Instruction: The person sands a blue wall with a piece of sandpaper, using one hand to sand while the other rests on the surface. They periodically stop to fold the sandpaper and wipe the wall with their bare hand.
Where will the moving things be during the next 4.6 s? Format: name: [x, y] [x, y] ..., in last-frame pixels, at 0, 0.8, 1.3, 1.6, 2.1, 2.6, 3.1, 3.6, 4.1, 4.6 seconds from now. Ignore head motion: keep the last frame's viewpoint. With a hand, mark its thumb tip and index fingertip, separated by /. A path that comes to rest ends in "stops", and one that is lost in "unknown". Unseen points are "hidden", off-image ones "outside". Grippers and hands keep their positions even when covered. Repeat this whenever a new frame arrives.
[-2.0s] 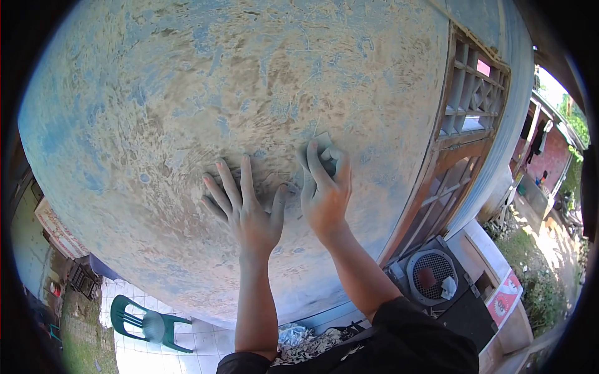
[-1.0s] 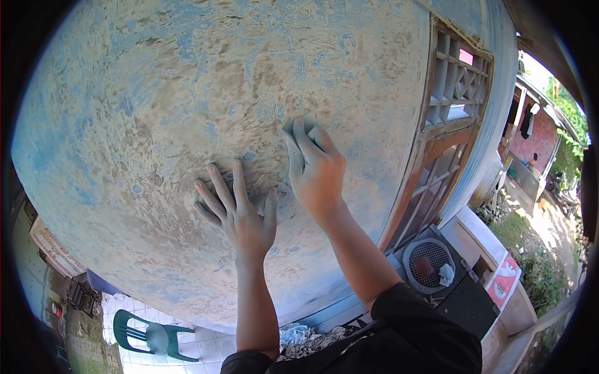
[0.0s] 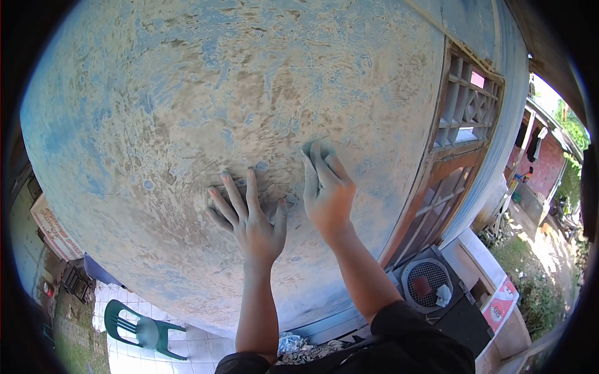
folded blue-gray sandpaper: [318, 151] [318, 208] [322, 214] [332, 230] [367, 222] [361, 240] [360, 241] [368, 240] [362, 248] [369, 230]
left hand: [282, 200]/[249, 173] [316, 217]/[305, 195] [301, 205]/[300, 206] [327, 216]/[326, 221] [353, 224]/[354, 223] [354, 222]/[358, 237] [357, 234]/[354, 244] [362, 245]/[355, 246] [362, 234]/[362, 243] [360, 237]/[358, 242]
right hand: [304, 166]/[310, 145] [330, 202]/[312, 205] [329, 218]/[322, 211] [331, 227]/[326, 227] [375, 215]/[368, 213] [371, 229]/[366, 234] [364, 233]/[362, 233] [374, 230]/[372, 228] [357, 243]/[353, 247] [381, 227]/[378, 219]

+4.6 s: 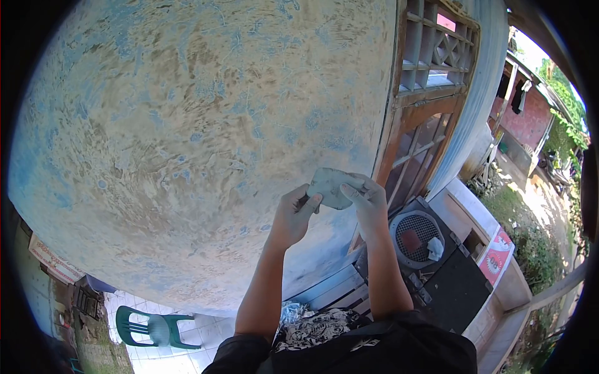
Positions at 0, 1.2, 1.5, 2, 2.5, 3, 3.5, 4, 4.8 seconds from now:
folded blue-gray sandpaper: [332, 188] [327, 204] [328, 200] [320, 168] [267, 108] [252, 126] [262, 132] [260, 123] [254, 107]
left hand: [322, 196]/[322, 202] [310, 194]/[312, 204] [313, 195]/[307, 201] [297, 166]/[284, 170] [204, 128]/[201, 132] [212, 134]/[205, 136] [235, 121]/[214, 117] [223, 129]/[206, 127] [208, 140]/[191, 113]
right hand: [344, 182]/[341, 174] [322, 205]/[330, 208] [341, 197]/[330, 184] [321, 169]/[307, 158] [264, 118]/[258, 97] [256, 135]/[243, 118] [256, 157]/[256, 115] [256, 147]/[249, 112] [244, 124]/[244, 100]

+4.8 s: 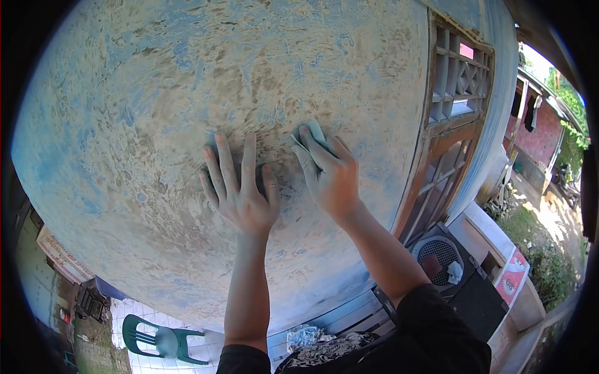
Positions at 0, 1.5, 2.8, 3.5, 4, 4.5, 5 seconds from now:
folded blue-gray sandpaper: [310, 137] [298, 150] [308, 156] [306, 138] [306, 158] [306, 148] [307, 149]
left hand: [264, 165]/[247, 136] [253, 184]/[246, 156] [253, 182]/[242, 155] [255, 183]/[245, 158] [256, 183]/[245, 159] [256, 185]/[246, 161] [257, 188]/[251, 163]
right hand: [299, 152]/[301, 129] [286, 159]/[288, 143] [304, 164]/[303, 143] [293, 151]/[296, 131] [295, 167]/[297, 147] [295, 160]/[297, 142] [295, 159]/[297, 140]

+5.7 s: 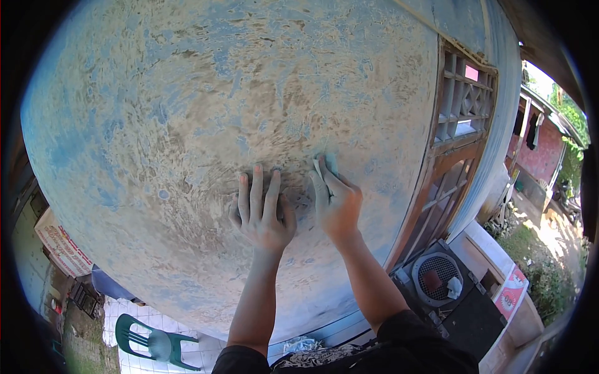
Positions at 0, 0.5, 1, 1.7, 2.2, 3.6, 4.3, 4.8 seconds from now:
folded blue-gray sandpaper: [324, 165] [325, 161] [326, 153] [328, 155] [322, 162] [323, 155] [322, 153] [325, 168]
right hand: [317, 173]/[320, 152] [317, 168]/[319, 152] [314, 161]/[320, 145] [319, 163]/[321, 147] [314, 165]/[318, 150] [311, 163]/[315, 147] [311, 164]/[313, 148] [314, 175]/[318, 158]

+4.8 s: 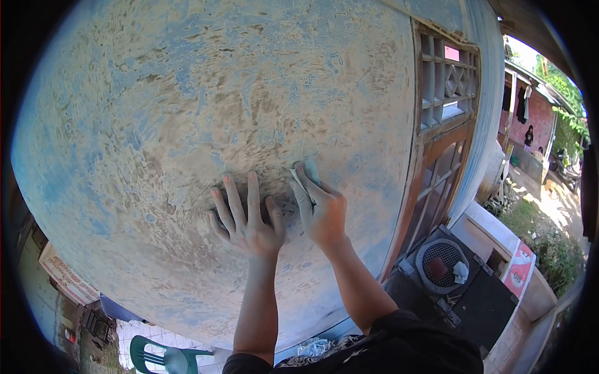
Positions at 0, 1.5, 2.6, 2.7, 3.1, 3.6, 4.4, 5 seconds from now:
folded blue-gray sandpaper: [305, 172] [304, 165] [304, 162] [303, 156] [306, 151] [300, 173] [300, 179] [309, 162]
left hand: [267, 198]/[250, 174] [267, 198]/[249, 174] [264, 201]/[248, 178] [263, 201]/[247, 178] [264, 202]/[248, 179] [265, 203]/[248, 180] [263, 208]/[252, 184] [264, 210]/[253, 185]
right hand: [295, 181]/[297, 162] [295, 179]/[296, 161] [293, 172]/[295, 154] [288, 162]/[291, 144] [294, 159]/[299, 139] [290, 178]/[294, 160] [291, 185]/[293, 166] [298, 173]/[299, 153]

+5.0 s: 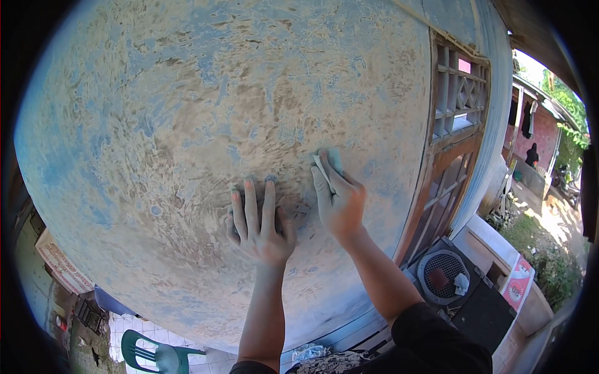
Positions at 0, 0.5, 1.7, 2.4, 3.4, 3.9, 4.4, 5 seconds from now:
folded blue-gray sandpaper: [326, 164] [315, 173] [321, 162] [314, 176] [319, 156] [320, 167] [318, 176] [323, 151]
left hand: [277, 210]/[267, 184] [264, 185]/[266, 147] [268, 142]/[298, 104] [276, 133]/[303, 103] [265, 149]/[292, 122] [269, 149]/[292, 125] [268, 157]/[289, 136] [284, 106]/[312, 71]
right hand: [314, 175]/[317, 154] [313, 182]/[308, 164] [306, 172]/[308, 151] [299, 180]/[307, 162] [306, 167]/[309, 148] [306, 177]/[311, 154] [304, 184]/[308, 167] [314, 167]/[315, 143]

